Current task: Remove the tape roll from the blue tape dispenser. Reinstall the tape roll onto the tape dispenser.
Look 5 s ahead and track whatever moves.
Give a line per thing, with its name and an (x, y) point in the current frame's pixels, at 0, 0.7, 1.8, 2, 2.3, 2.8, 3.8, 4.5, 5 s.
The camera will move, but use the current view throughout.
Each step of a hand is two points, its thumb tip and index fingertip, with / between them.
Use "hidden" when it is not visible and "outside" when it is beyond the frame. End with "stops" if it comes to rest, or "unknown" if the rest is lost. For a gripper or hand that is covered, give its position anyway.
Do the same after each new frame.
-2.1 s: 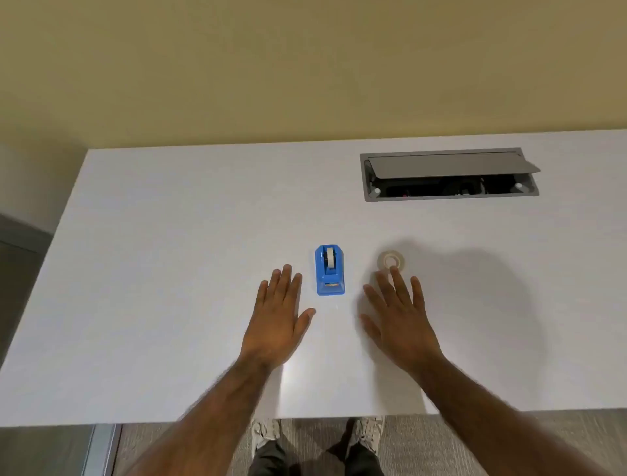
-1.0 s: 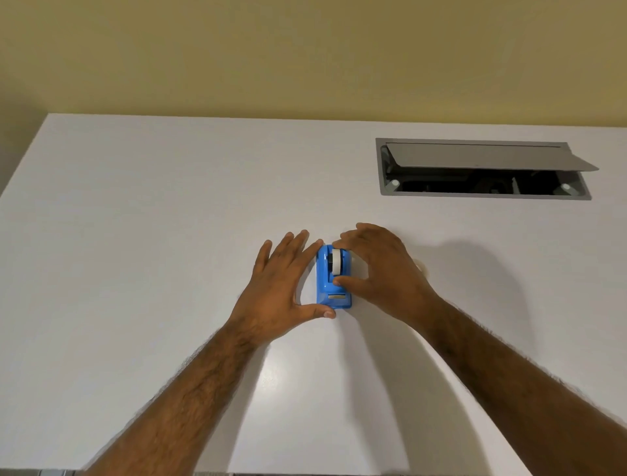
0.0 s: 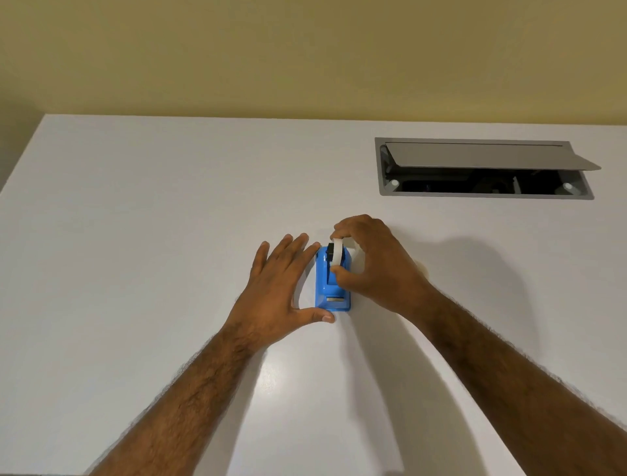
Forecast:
thin white tape roll: (338, 253) (333, 258) (342, 254) (342, 258) (337, 260) (334, 259) (332, 208) stops
black tape spindle: (333, 252) (326, 260) (325, 263) (323, 267) (316, 267) (324, 267) (292, 271) (289, 253) (302, 256)
left hand: (334, 305)/(314, 242) (335, 272)/(328, 245) (339, 270)/(338, 247) (339, 274)/(336, 250) (333, 274)/(324, 253) (336, 282)/(335, 237) (315, 278)/(299, 265) (291, 261)/(290, 238) (305, 266)/(305, 243)
right hand: (335, 268)/(337, 236) (326, 274)/(326, 238) (348, 261)/(347, 246) (344, 266)/(338, 244) (340, 274)/(333, 246) (341, 271)/(336, 247) (324, 224)/(327, 201) (395, 243)/(395, 226) (408, 291)/(406, 256)

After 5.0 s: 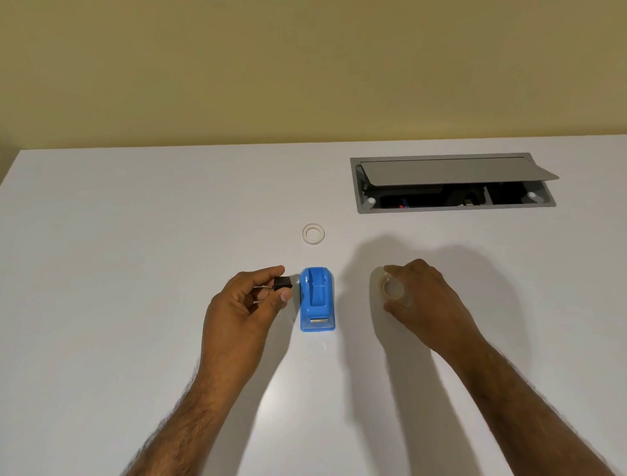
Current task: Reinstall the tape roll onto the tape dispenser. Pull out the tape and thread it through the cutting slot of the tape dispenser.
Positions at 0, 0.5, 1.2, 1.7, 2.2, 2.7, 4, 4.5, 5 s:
black tape spindle: (282, 283) (293, 281) (307, 277) (313, 275) (313, 276) (317, 280) (324, 276) (315, 282) (315, 283)
full beige translucent tape roll: (394, 288) (378, 275) (338, 275) (325, 274) (321, 278) (320, 281) (329, 275) (319, 282) (316, 284)
left hand: (286, 291)/(284, 270) (292, 290)/(292, 268) (306, 286)/(306, 262) (311, 282)/(309, 259) (311, 285)/(312, 265) (306, 292)/(311, 272) (303, 307)/(294, 255) (323, 337)/(295, 266) (323, 337)/(297, 269)
right hand: (389, 306)/(385, 272) (371, 287)/(376, 256) (330, 299)/(328, 250) (328, 289)/(325, 250) (324, 297)/(322, 255) (321, 301)/(320, 258) (319, 294)/(320, 255) (312, 298)/(316, 262) (311, 299)/(313, 263)

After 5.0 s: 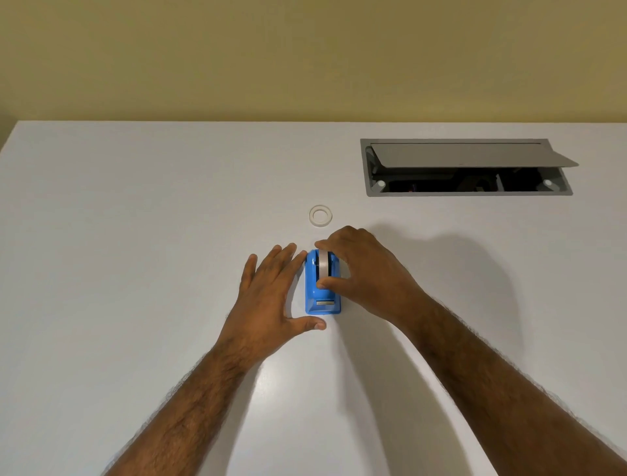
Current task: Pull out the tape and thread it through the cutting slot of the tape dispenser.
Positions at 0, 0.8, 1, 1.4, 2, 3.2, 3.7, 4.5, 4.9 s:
left hand: (329, 319)/(303, 251) (315, 287)/(305, 239) (318, 281)/(312, 237) (327, 275)/(320, 244) (328, 274)/(320, 244) (324, 272)/(321, 246) (325, 280)/(318, 247) stops
right hand: (317, 281)/(320, 245) (320, 266)/(326, 246) (320, 262)/(326, 246) (338, 250)/(334, 244) (327, 275)/(336, 261) (342, 281)/(330, 257) (337, 281)/(328, 252) (342, 279)/(331, 262) (337, 268)/(332, 255)

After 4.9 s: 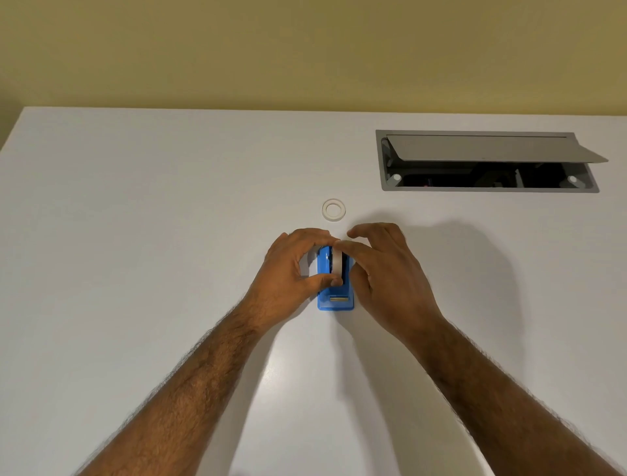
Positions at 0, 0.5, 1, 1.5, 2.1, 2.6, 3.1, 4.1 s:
right hand: (352, 266)/(347, 252) (348, 269)/(343, 259) (354, 276)/(344, 268) (343, 272)/(349, 259) (344, 271)/(346, 258) (340, 266)/(347, 256) (340, 267)/(348, 263) (339, 248)/(342, 246)

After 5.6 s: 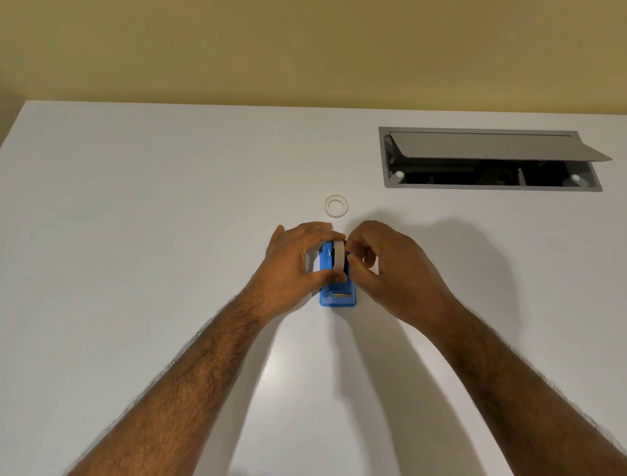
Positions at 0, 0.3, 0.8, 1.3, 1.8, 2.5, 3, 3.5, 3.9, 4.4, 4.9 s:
left hand: (343, 271)/(341, 235) (343, 270)/(339, 234) (341, 271)/(339, 235) (325, 266)/(332, 226) (320, 245)/(332, 233) (321, 242)/(335, 233) (325, 243)/(334, 233) (327, 235)/(336, 234) (326, 249)/(336, 233) stops
right hand: (349, 257)/(356, 255) (346, 264)/(346, 250) (337, 265)/(348, 260) (344, 273)/(349, 278) (344, 293)/(347, 290) (347, 267)/(346, 279) (348, 259)/(350, 268) (344, 261)/(358, 263) (345, 262)/(358, 268) (344, 274)/(359, 276) (346, 297)/(356, 301)

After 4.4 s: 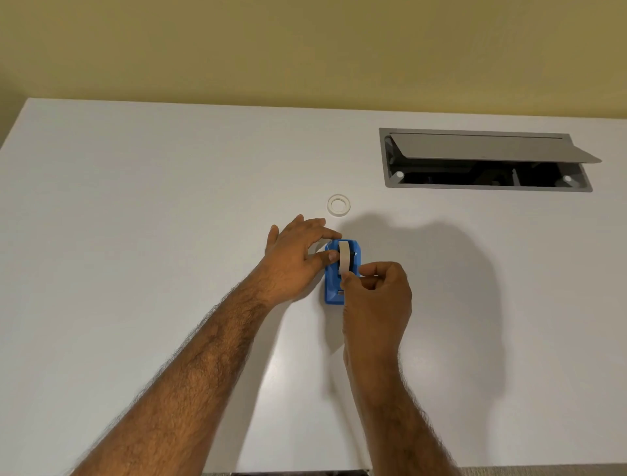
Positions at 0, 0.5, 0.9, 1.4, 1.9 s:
right hand: (348, 270)/(363, 272) (350, 293)/(360, 296) (350, 301)/(361, 301) (351, 299)/(360, 300) (354, 300)/(352, 306)

